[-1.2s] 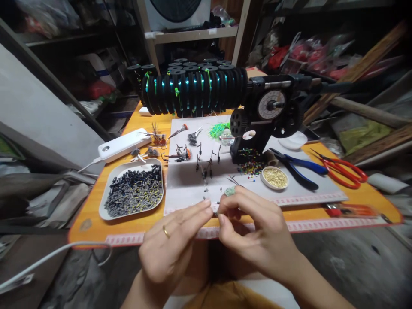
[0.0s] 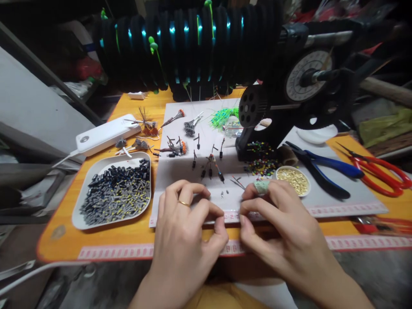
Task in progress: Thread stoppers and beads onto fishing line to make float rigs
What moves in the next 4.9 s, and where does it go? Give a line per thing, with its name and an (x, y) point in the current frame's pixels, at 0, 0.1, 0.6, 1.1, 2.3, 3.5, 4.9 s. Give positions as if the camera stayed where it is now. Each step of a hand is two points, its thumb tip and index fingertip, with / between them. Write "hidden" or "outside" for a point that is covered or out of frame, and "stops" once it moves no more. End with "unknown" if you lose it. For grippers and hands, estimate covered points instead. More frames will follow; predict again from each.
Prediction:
red-handled scissors: (377, 174) (377, 174) (377, 174) (377, 174) (377, 174) (377, 174) (394, 173)
thin fishing line with rig fittings: (232, 215) (232, 215) (234, 215) (237, 213) (238, 213) (245, 277) (226, 272)
left hand: (213, 214)/(219, 218) (213, 213)/(218, 218) (210, 215)/(217, 219) (210, 215)/(216, 217) (211, 214)/(215, 219) (243, 258)/(253, 265) (245, 279)/(233, 255)
right hand: (246, 212)/(242, 218) (247, 214)/(242, 217) (251, 214)/(246, 216) (259, 214)/(253, 215) (261, 217)/(260, 221) outside (403, 172)/(387, 166)

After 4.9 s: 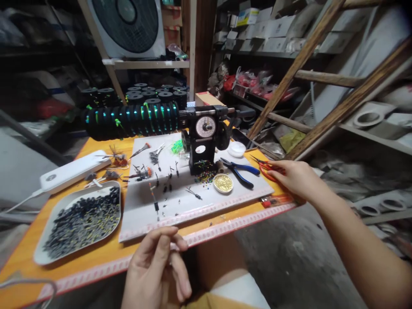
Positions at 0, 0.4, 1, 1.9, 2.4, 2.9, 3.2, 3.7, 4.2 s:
red-handled scissors: (270, 169) (258, 196) (218, 284) (215, 281) (213, 282) (265, 170) (249, 178) stops
thin fishing line with rig fittings: (169, 239) (172, 241) (165, 253) (163, 253) (165, 248) (164, 244) (164, 244) (143, 218) (156, 188)
left hand: (175, 234)/(177, 232) (169, 237)/(181, 237) (163, 246)/(175, 246) (162, 244)/(173, 244) (162, 242)/(173, 245) (162, 239)/(176, 242) (166, 239)/(176, 242) (151, 219)/(160, 226) (169, 251)/(178, 263)

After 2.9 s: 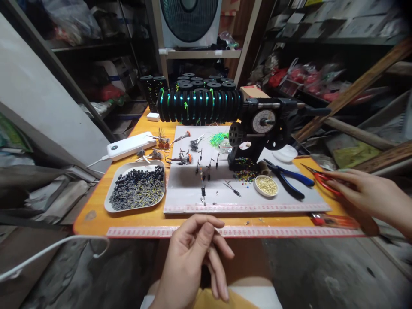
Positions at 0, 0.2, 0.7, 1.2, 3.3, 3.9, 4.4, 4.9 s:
red-handled scissors: (327, 182) (319, 180) stops
thin fishing line with rig fittings: (211, 227) (212, 226) (199, 197) (209, 173) hidden hidden hidden (175, 250)
small grey stopper: hidden hidden hidden hidden hidden (115, 191) (147, 226) (168, 246)
left hand: (210, 221)/(222, 228) (216, 222)/(222, 229) (204, 200)/(208, 209) (212, 234)/(218, 248) (107, 200)/(112, 205) (113, 192)/(116, 196) (145, 223)/(143, 221) (174, 241)/(168, 236)
right hand: (325, 171)/(327, 180) (292, 174)/(283, 166) (190, 184)/(189, 188) (205, 175)/(203, 189) unknown

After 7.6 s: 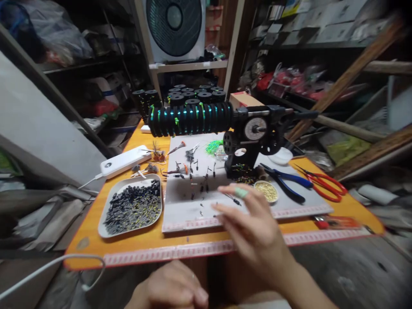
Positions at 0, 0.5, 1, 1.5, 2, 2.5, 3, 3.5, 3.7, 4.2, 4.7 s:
thin fishing line with rig fittings: hidden hidden (200, 260) (206, 270) (206, 274) (205, 278) (209, 283) (216, 280) (214, 269) (207, 284) (205, 272)
small grey stopper: hidden hidden (189, 224) (191, 233) (192, 234) (193, 234) (194, 234) hidden hidden hidden hidden
small gold bead: hidden hidden (244, 215) (208, 273) (208, 277) (206, 280) hidden hidden hidden (203, 285) (202, 274)
right hand: (230, 213)/(217, 209) (267, 187)/(268, 193) (259, 221)/(247, 220) (216, 281)/(217, 276) (218, 288)/(216, 281) (223, 287)/(211, 282) (224, 279)/(209, 287) (237, 299)/outside (215, 272)/(218, 272) (204, 277)/(227, 269) (205, 262)/(228, 257)

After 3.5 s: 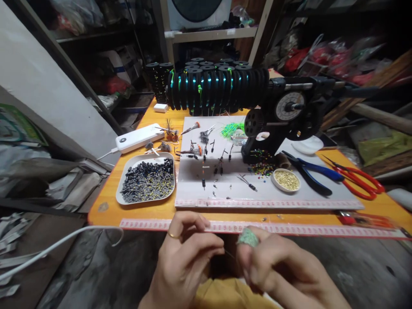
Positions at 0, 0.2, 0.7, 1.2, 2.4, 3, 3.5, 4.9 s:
thin fishing line with rig fittings: (230, 253) (228, 244) (221, 256) (220, 245) (221, 225) (243, 219) (229, 224) (221, 219)
small gold bead: hidden hidden (217, 256) (217, 246) hidden hidden hidden hidden
left hand: (212, 244)/(223, 249) (216, 244)/(225, 250) (221, 265)/(215, 253) (218, 255)/(214, 243) (201, 220)/(197, 212) (232, 223)/(248, 207) (213, 223)/(219, 231) (213, 222)/(224, 224)
right hand: (255, 273)/(256, 293) (231, 246)/(233, 247) (221, 248)/(241, 245) (222, 235)/(244, 235) (243, 231)/(238, 236) (252, 221)/(263, 228) (247, 220)/(264, 225) (240, 227)/(232, 240)

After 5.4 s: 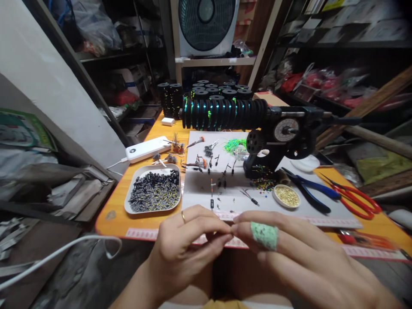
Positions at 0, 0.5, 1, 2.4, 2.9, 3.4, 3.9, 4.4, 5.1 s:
thin fishing line with rig fittings: (232, 231) (216, 221) (218, 222) (215, 234) (216, 230) (211, 236) (211, 235) (212, 231) (207, 213)
small gold bead: hidden hidden hidden hidden (215, 230) (212, 239) (210, 236) (212, 231) hidden
left hand: (225, 233)/(234, 236) (216, 224)/(217, 232) (207, 229)/(220, 226) (202, 236)/(205, 240) (204, 236)/(211, 235) (207, 233)/(209, 242) (206, 231)/(205, 238) (206, 228)/(209, 234) (194, 217)/(203, 212)
right hand: (263, 251)/(246, 264) (230, 227)/(220, 230) (228, 225)/(223, 238) (222, 231)/(224, 240) (223, 234)/(220, 241) (214, 236)/(209, 243) (221, 242)/(212, 234) (227, 232)/(213, 230) (215, 215)/(211, 220)

